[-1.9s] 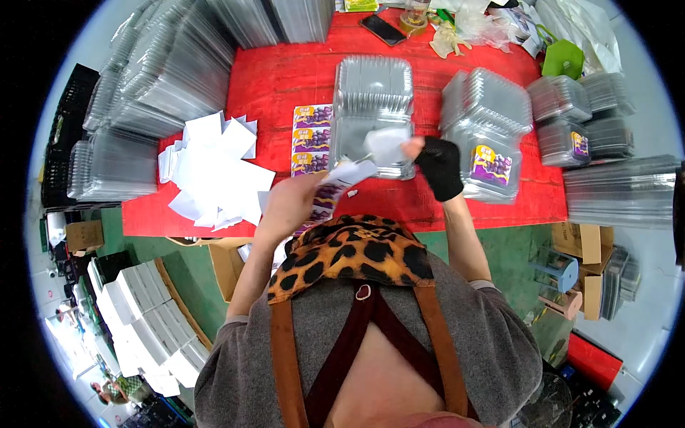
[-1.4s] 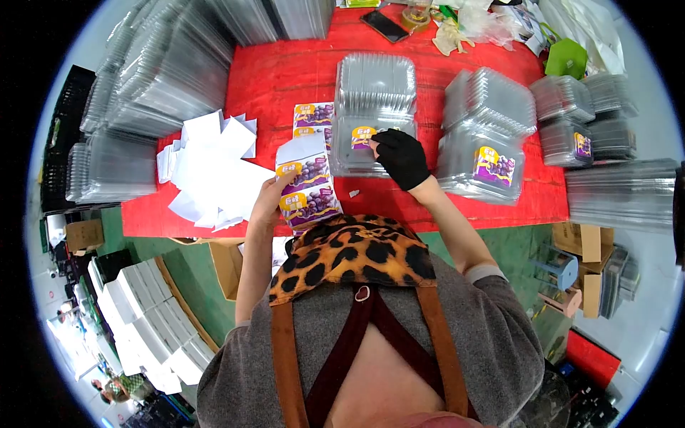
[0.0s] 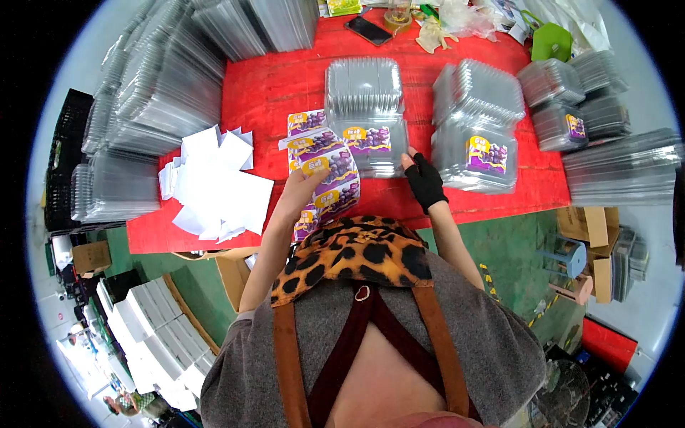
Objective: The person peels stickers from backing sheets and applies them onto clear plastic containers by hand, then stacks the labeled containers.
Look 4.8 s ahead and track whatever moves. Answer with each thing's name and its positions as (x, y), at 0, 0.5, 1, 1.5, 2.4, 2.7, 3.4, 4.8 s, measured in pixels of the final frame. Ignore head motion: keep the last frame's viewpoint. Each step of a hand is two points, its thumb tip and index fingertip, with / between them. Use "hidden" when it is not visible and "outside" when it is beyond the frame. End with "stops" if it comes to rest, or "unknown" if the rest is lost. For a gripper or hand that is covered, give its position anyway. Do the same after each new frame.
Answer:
sticker backing sheet: (330, 171) (334, 161) (334, 168) (315, 154) (278, 149) (284, 149) (312, 164) (331, 143)
clear plastic clamshell container: (366, 117) (364, 108) (362, 104) (362, 104) (363, 104) (365, 104) (366, 109) (368, 102)
purple and yellow grape sticker: (367, 139) (366, 133) (364, 125) (362, 116) hidden hidden (365, 127) hidden
purple and yellow grape sticker: (316, 144) (322, 129) (322, 128) (381, 100) (358, 143) (361, 139) (364, 150) hidden
purple and yellow grape sticker: (327, 167) (332, 154) (333, 155) (306, 141) hidden hidden (310, 148) (320, 132)
left hand: (326, 169)/(329, 166) (328, 155)/(333, 153) (327, 157)/(330, 151) (308, 145)/(319, 134) (295, 133)/(314, 120) (305, 121)/(324, 110) (304, 146)/(318, 145) (327, 154)/(331, 143)
right hand: (403, 158)/(412, 150) (354, 152)/(346, 128) (337, 142)/(335, 136) (408, 114)/(408, 105) (369, 162)/(367, 153) (348, 176)/(343, 153) (404, 165)/(413, 155) (340, 149)/(334, 133)

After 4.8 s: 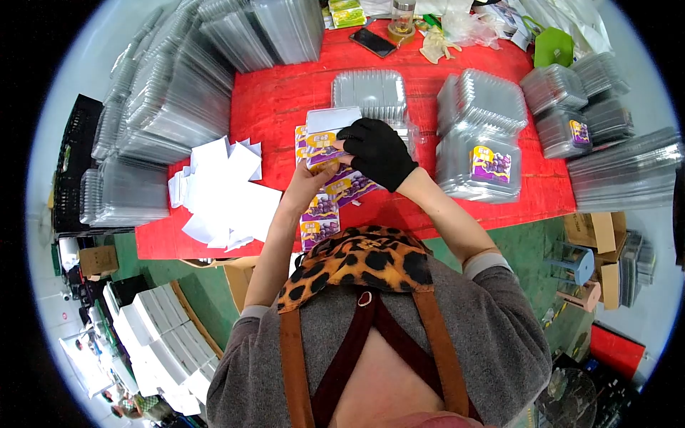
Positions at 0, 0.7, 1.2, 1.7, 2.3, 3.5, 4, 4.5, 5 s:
sticker backing sheet: (337, 155) (341, 153) (312, 142) (314, 141) (315, 145) (336, 176) (335, 169) (336, 164) (332, 152)
purple and yellow grape sticker: (326, 144) (391, 90) (378, 166) (366, 157) (366, 158) (370, 147) hidden hidden hidden
purple and yellow grape sticker: hidden hidden hidden hidden hidden (329, 172) (320, 160) (322, 150) (334, 144)
purple and yellow grape sticker: hidden hidden hidden hidden hidden (352, 200) (355, 177) (351, 174) (339, 178)
left hand: (334, 166)/(337, 155) (332, 177)/(336, 163) (305, 140)/(331, 128) (302, 141)/(328, 128) (308, 148)/(329, 133) (325, 183)/(327, 177) (320, 173)/(327, 167) (324, 158)/(329, 149) (333, 165)/(338, 163)
right hand: (346, 161)/(340, 145) (409, 105)/(408, 99) (399, 174)/(390, 165) (378, 165)/(371, 158) (371, 181)/(379, 154) (428, 168)/(421, 161) (428, 169)/(423, 160) (372, 168)/(374, 153) (359, 188)/(367, 184)

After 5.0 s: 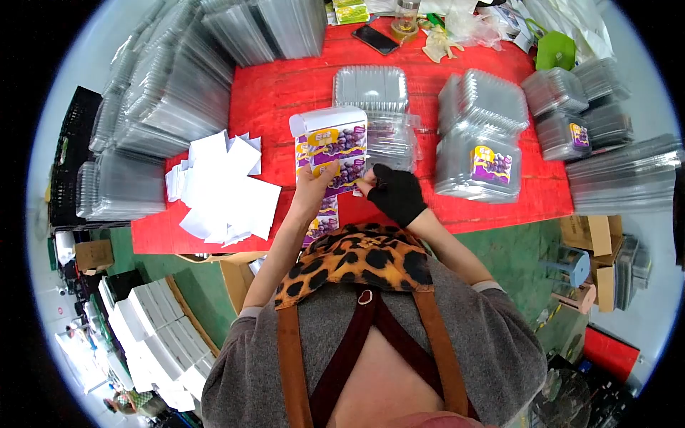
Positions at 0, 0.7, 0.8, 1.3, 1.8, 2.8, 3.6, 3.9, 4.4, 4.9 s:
sticker backing sheet: (334, 148) (333, 144) (332, 143) (316, 143) (315, 140) (317, 145) (320, 144) (318, 144) (322, 152) (324, 159)
purple and yellow grape sticker: (336, 140) (333, 155) (335, 157) (386, 188) (368, 155) (375, 156) (366, 157) (365, 156) (375, 157) hidden
purple and yellow grape sticker: (340, 174) (348, 182) (349, 182) (322, 145) (320, 141) (323, 148) (325, 145) (325, 145) (331, 157) (334, 166)
left hand: (335, 161)/(339, 159) (340, 172)/(343, 172) (339, 171)/(341, 168) (305, 144)/(327, 136) (305, 140)/(327, 128) (307, 147)/(328, 135) (306, 144)/(328, 133) (306, 145)/(328, 136) (313, 153)/(333, 150) (317, 160)/(331, 157)
right hand: (361, 184)/(368, 180) (349, 165)/(347, 159) (352, 160)/(351, 155) (416, 189)/(412, 181) (379, 164)/(379, 156) (408, 176)/(419, 164) (359, 191)/(369, 159) (359, 184)/(370, 155) (405, 176)/(417, 166) (422, 172)/(418, 158)

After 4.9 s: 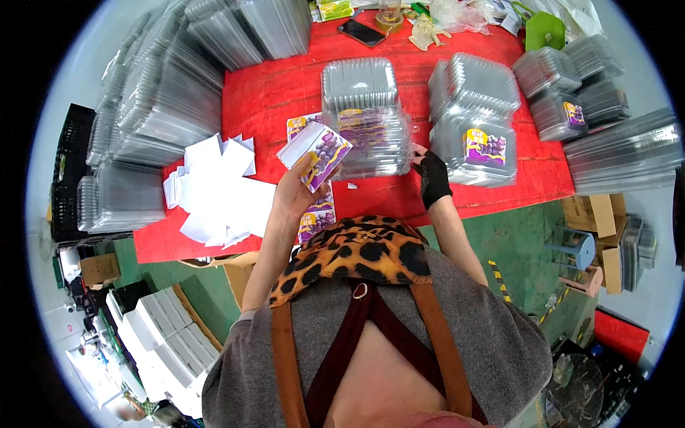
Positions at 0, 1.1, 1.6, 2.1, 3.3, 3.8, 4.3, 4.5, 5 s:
sticker backing sheet: (315, 153) hidden (302, 137) (297, 131) (293, 119) (289, 114) (291, 116) (288, 117) (281, 146)
clear plastic clamshell container: (369, 142) (367, 145) (363, 144) (361, 142) (364, 138) (365, 138) (363, 134) (364, 127) (363, 117)
purple and yellow grape sticker: (324, 159) hidden (308, 139) (303, 133) (297, 119) (291, 114) (293, 115) (290, 117) (288, 149)
right hand: (415, 160)/(410, 146) (404, 171)/(405, 162) (418, 153)/(408, 145) (401, 146)/(391, 144) (391, 164)/(388, 154) (388, 164)/(390, 160) (400, 144)/(384, 144) (423, 132)/(394, 132) (421, 87)/(387, 98)

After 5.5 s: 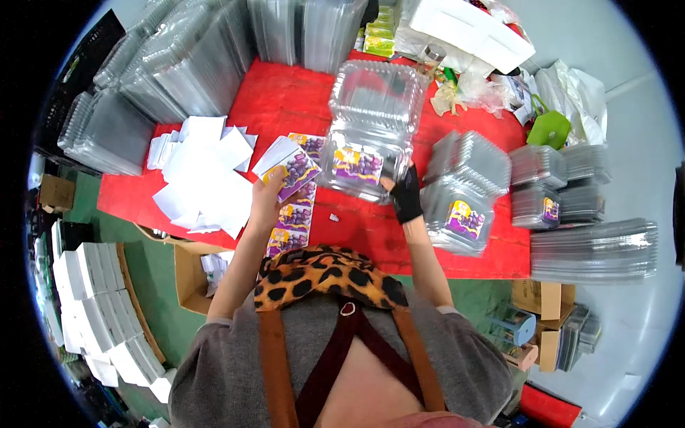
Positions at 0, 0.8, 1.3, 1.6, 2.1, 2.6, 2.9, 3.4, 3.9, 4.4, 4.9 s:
sticker backing sheet: (286, 167) (329, 176) (324, 183) (314, 182) (328, 195) (311, 175) (219, 149) (186, 157) stops
clear plastic clamshell container: (370, 131) (464, 188) stops
clear plastic clamshell container: hidden (372, 143) (372, 143) (372, 143) (372, 143) (372, 143) (372, 143) (372, 143) (372, 143) (363, 172) (359, 172)
purple and yellow grape sticker: (358, 165) (469, 219) stops
purple and yellow grape sticker: (292, 173) (342, 178) (344, 194) (339, 197) (351, 205) (394, 172) (368, 164) (357, 160) (355, 180) (354, 201) (355, 194)
left hand: (282, 170)/(290, 169) (325, 201)/(331, 210) (336, 215)/(339, 216) (337, 218)/(338, 218) (337, 220)/(334, 225) (306, 191)/(305, 212) (187, 130)/(194, 131) (289, 145)/(289, 131) (338, 210)/(348, 188) (323, 209)/(320, 194) (309, 189)/(309, 189)
right hand: (380, 180)/(399, 154) (499, 227)/(505, 225) (351, 218)/(350, 208) (346, 221)/(348, 215) (366, 201)/(365, 200) (399, 179)/(395, 184) (372, 178)/(374, 173) (361, 174)/(358, 166) (358, 194)/(355, 186) (381, 214)/(394, 204) (394, 219)/(394, 215)

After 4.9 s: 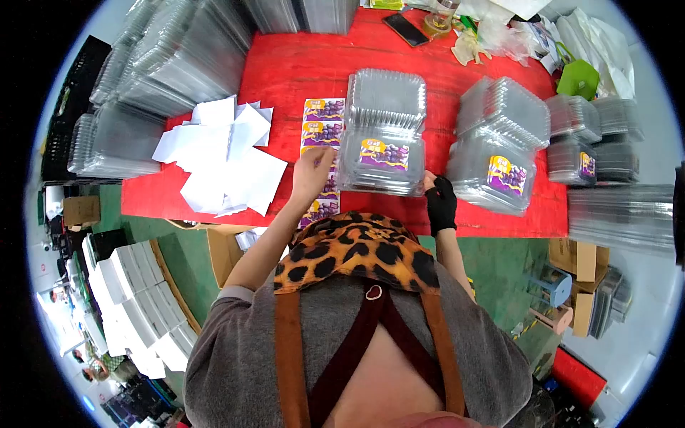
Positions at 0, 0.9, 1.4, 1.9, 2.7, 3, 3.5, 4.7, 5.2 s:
sticker backing sheet: (322, 144) (320, 159) (326, 157) (355, 157) (348, 182) (305, 160) (305, 165) (343, 168) (358, 170)
clear plastic clamshell container: (384, 131) (391, 116) (504, 141) stops
purple and yellow grape sticker: (383, 154) (388, 164) (511, 172) stops
purple and yellow grape sticker: (324, 109) (321, 108) (323, 104) (353, 128) (393, 148) (386, 142) (374, 155) (385, 147) (388, 141)
left hand: (333, 155)/(333, 155) (311, 127)/(298, 126) (312, 129)/(317, 135) (332, 156)/(341, 160) (326, 179)/(331, 172) (288, 159)/(297, 161) (298, 165)/(301, 165) (328, 163)/(334, 165) (342, 165)/(347, 166)
right hand: (428, 178)/(427, 174) (419, 175)/(431, 147) (545, 185)/(546, 175) (522, 171)/(537, 165) (409, 157)/(408, 152) (397, 158)/(397, 149) (385, 170)/(380, 160) (423, 185)/(431, 173) (392, 154)/(393, 139)

